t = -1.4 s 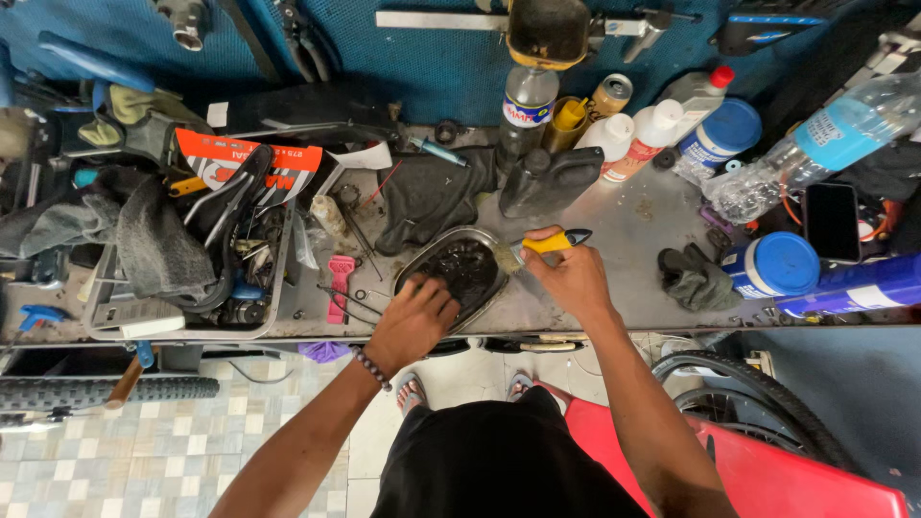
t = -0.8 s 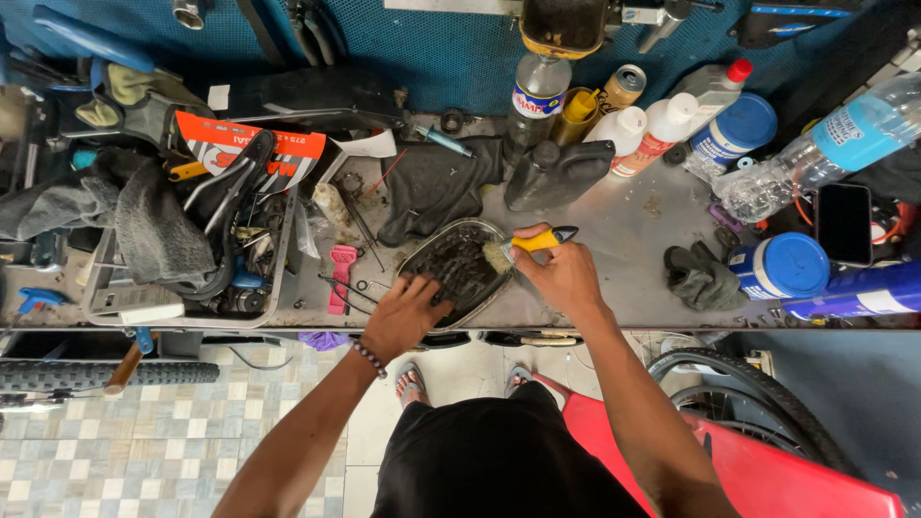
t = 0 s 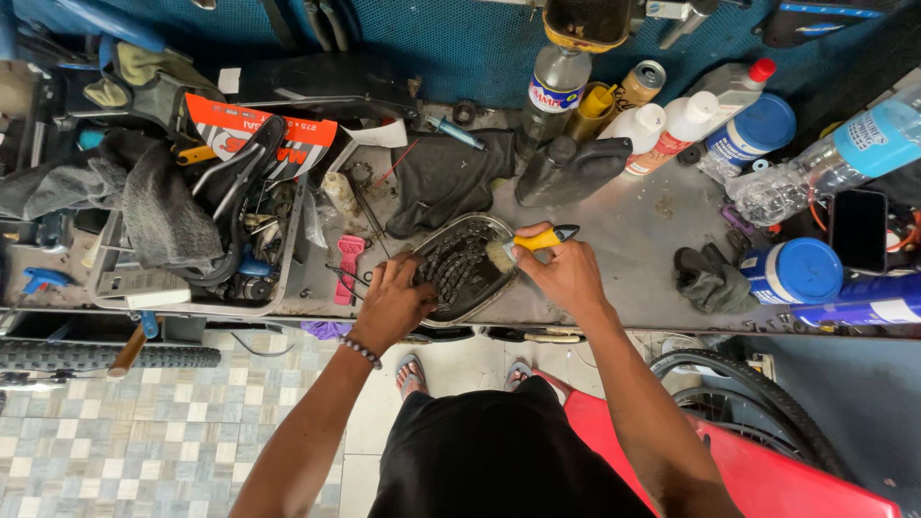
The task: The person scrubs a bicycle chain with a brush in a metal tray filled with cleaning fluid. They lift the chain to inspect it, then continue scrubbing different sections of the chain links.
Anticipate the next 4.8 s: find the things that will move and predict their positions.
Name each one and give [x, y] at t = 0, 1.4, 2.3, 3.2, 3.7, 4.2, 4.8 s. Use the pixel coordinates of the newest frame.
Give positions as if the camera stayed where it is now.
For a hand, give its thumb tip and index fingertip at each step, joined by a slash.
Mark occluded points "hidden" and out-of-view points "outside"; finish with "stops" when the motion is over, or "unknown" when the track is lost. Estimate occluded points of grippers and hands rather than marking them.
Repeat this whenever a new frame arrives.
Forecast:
yellow-handled brush: [532, 242] [545, 251] [555, 247] [566, 245] stops
bicycle chain: [453, 269] [471, 256] [479, 256] [486, 256] stops
left hand: [431, 311]/[431, 296] [481, 287]/[472, 269] [481, 284]/[484, 270] [490, 273]/[483, 245] [489, 283]/[494, 262] [480, 279]/[487, 260] [476, 268]/[478, 236]
right hand: [513, 251]/[519, 236] [527, 258]/[534, 241] [536, 256]/[542, 240] [544, 253]/[551, 238] [545, 254]/[551, 241] [545, 253]/[551, 239] [544, 259]/[549, 246]

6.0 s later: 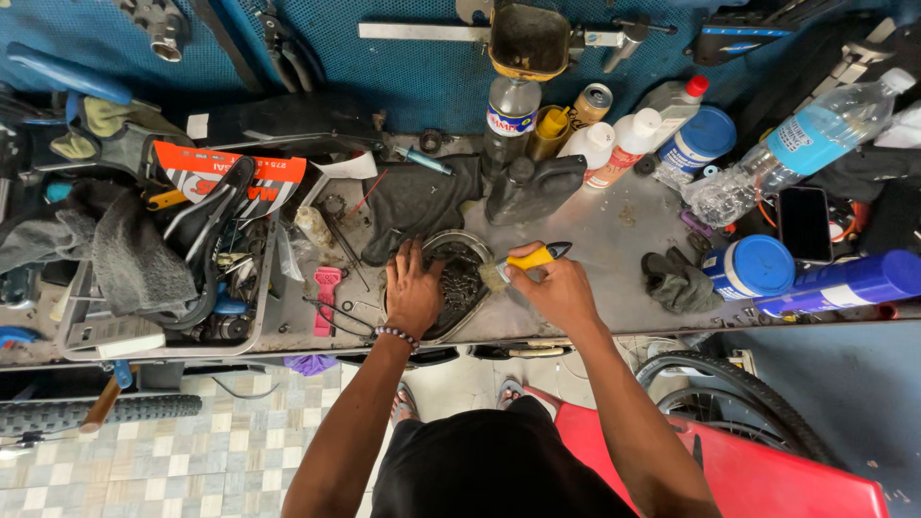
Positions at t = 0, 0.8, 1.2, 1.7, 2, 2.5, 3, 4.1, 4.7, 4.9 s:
yellow-handled brush: [525, 260] [522, 261] [505, 258] [489, 264] [487, 263] [489, 262] [462, 238] [485, 225] [470, 227] [467, 227]
bicycle chain: [456, 283] [433, 289] [433, 289] [433, 289] [433, 289] [432, 287] [442, 290] [447, 285] [456, 280] [456, 281]
left hand: [436, 282]/[440, 259] [400, 305]/[406, 292] [398, 326]/[404, 315] [385, 325]/[399, 298] [387, 320]/[407, 296] [399, 317]/[405, 290] [425, 305]/[416, 283] [428, 286]/[411, 275] [441, 276]/[434, 257] [438, 281]/[441, 262]
right hand: [509, 272]/[513, 258] [502, 269]/[508, 255] [489, 270]/[493, 255] [472, 275]/[476, 260] [469, 275]/[474, 259] [474, 276]/[479, 261] [451, 246]/[454, 230] [475, 234]/[477, 219] [460, 237]/[461, 221] [458, 235]/[458, 220]

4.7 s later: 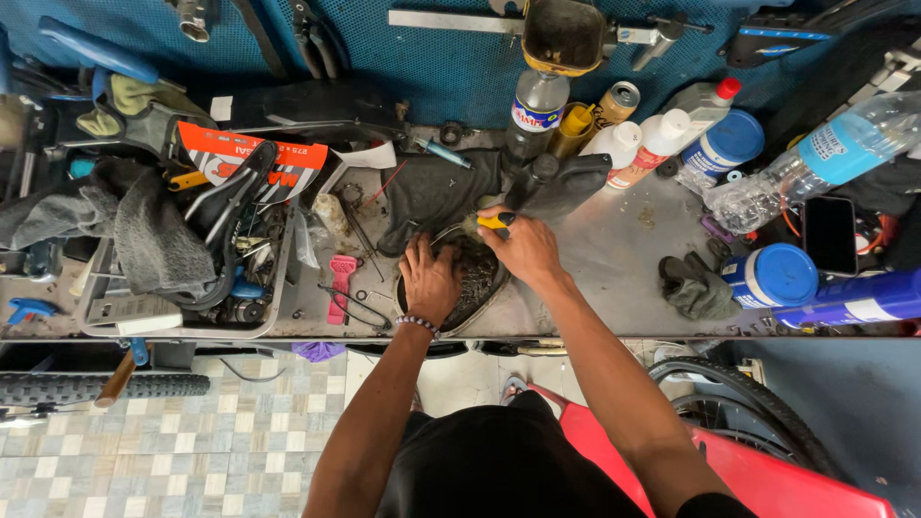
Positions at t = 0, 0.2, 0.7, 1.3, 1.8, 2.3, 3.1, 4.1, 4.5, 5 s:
yellow-handled brush: [491, 222] [488, 221] [499, 221] [502, 225] [494, 229] [493, 232] [493, 234] [503, 238] stops
bicycle chain: [472, 275] [472, 275] [480, 274] [470, 279] [472, 278] [474, 278] [456, 288] [461, 286] [450, 285] [459, 282]
left hand: [457, 270]/[451, 250] [453, 274]/[457, 256] [470, 266]/[467, 257] [449, 271]/[456, 246] [451, 287]/[461, 264] [452, 289]/[460, 268] [437, 293]/[430, 275] [437, 284]/[435, 276] [421, 273]/[422, 262] [436, 275]/[428, 265]
right hand: [481, 231]/[482, 215] [479, 230]/[480, 214] [488, 230]/[490, 214] [490, 235]/[492, 219] [482, 237]/[485, 220] [482, 239]/[484, 222] [482, 243]/[484, 227] [491, 245]/[495, 231] stops

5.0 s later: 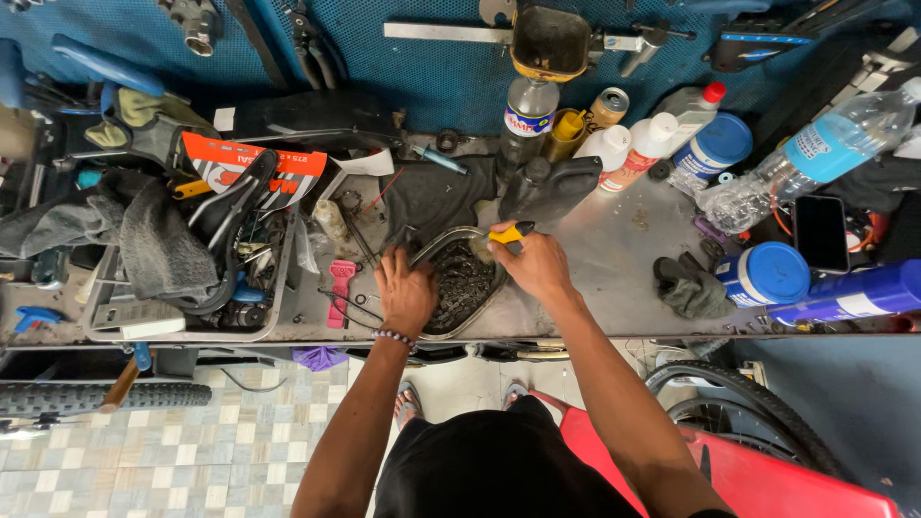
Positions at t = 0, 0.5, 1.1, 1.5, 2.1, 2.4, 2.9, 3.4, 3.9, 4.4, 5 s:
yellow-handled brush: [504, 236] [527, 235] [541, 238] [542, 240] [535, 243] [538, 252] [513, 255] [504, 263] stops
black plastic jug: [550, 189] [550, 189] [550, 189] [550, 189] [550, 189] [550, 189] [550, 189] [550, 189] [516, 196] [487, 213] [493, 223]
left hand: [436, 278]/[428, 267] [476, 264]/[469, 249] [450, 256]/[446, 250] [455, 249]/[451, 246] [445, 258]/[436, 246] [468, 306]/[435, 266] [463, 295]/[430, 260] [430, 273]/[415, 272] [442, 238]/[428, 213] [451, 240]/[445, 208] [443, 262]/[432, 222]
right hand: [490, 246]/[494, 230] [513, 245]/[516, 228] [527, 246]/[533, 229] [527, 250]/[532, 235] [520, 251]/[525, 236] [522, 257]/[523, 246] [534, 243]/[533, 239] [570, 198]/[601, 172] [512, 204]/[511, 176] [483, 232]/[474, 207] [473, 248]/[463, 224]

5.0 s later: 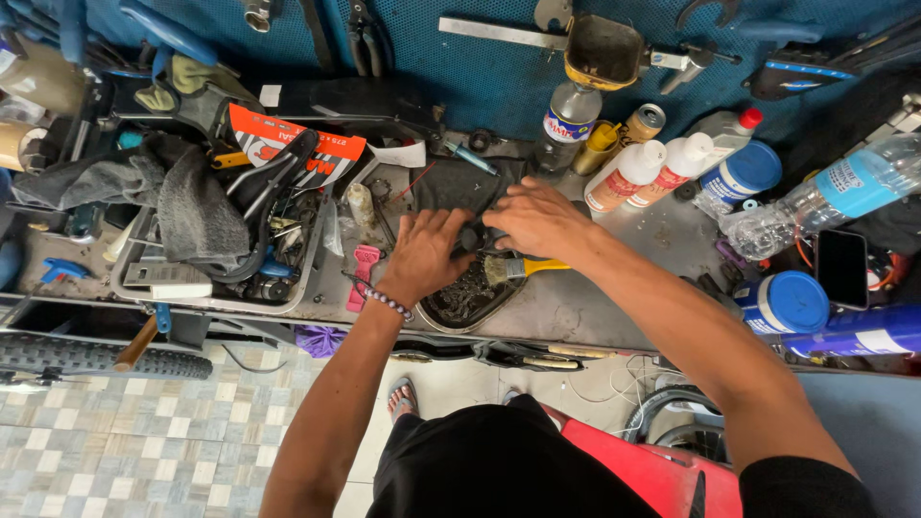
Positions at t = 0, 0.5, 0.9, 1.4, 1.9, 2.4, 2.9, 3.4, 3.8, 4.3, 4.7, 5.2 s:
yellow-handled brush: [530, 266] [530, 266] [530, 266] [530, 266] [530, 266] [530, 266] [530, 266] [530, 266] [530, 266] [527, 271] [510, 266] [512, 255]
black plastic jug: [525, 227] [530, 229] [532, 230] [533, 232] [537, 230] [547, 232] [555, 216] [576, 216] [582, 207] stops
left hand: [472, 260]/[466, 220] [469, 267]/[466, 230] [469, 262]/[448, 244] [459, 259]/[439, 240] [464, 261]/[445, 241] [483, 260]/[469, 237] [507, 212]/[542, 175] [534, 197]/[568, 141] [469, 282]/[458, 252] [476, 310]/[445, 271] stops
right hand: [502, 250]/[495, 225] [501, 262]/[493, 239] [505, 263]/[497, 241] [509, 265]/[500, 246] [513, 264]/[505, 246] [520, 260]/[512, 238] [541, 221]/[549, 196] [573, 208]/[585, 183] [548, 272]/[548, 250] [544, 285]/[534, 267] [502, 279]/[499, 264] [502, 268]/[512, 257]

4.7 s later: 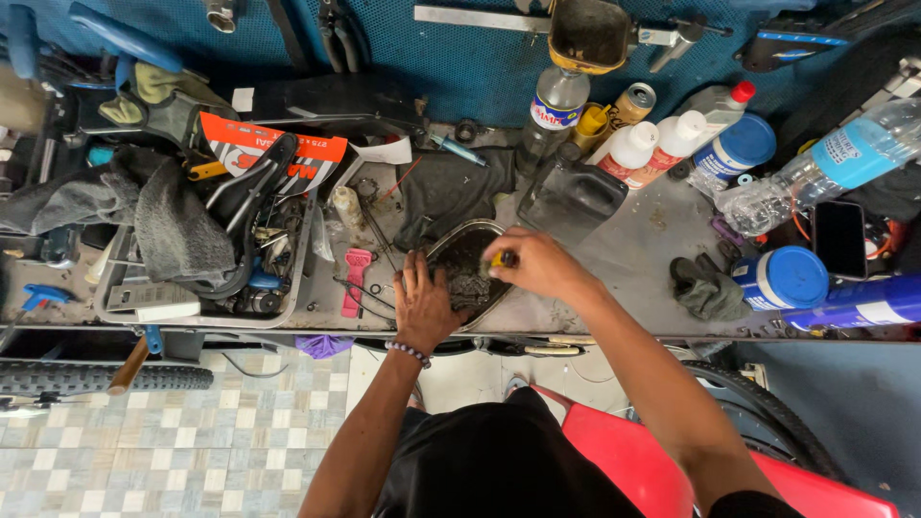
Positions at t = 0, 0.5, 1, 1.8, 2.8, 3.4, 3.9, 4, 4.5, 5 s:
yellow-handled brush: [499, 260] [502, 248] [498, 246] [481, 272] [497, 265] [527, 222] [527, 225] [525, 230] [507, 231] [478, 234]
bicycle chain: [468, 291] [470, 286] [466, 279] [460, 286] [466, 285] [490, 264] [477, 268] [475, 270] [478, 271] [469, 271]
left hand: [468, 313]/[436, 269] [466, 308]/[435, 274] [464, 299]/[434, 276] [457, 302]/[434, 277] [460, 300]/[438, 279] [480, 282]/[461, 245] [485, 301]/[466, 282] [481, 299]/[458, 278] [474, 287]/[445, 260] [475, 287]/[449, 265]
right hand: [492, 275]/[488, 260] [491, 263]/[501, 250] [482, 254]/[494, 248] [465, 286]/[473, 275] [487, 277]/[490, 266] [514, 232]/[521, 224] [512, 237]/[521, 226] [510, 239]/[518, 231] [492, 242]/[503, 235] [466, 245]/[494, 245]

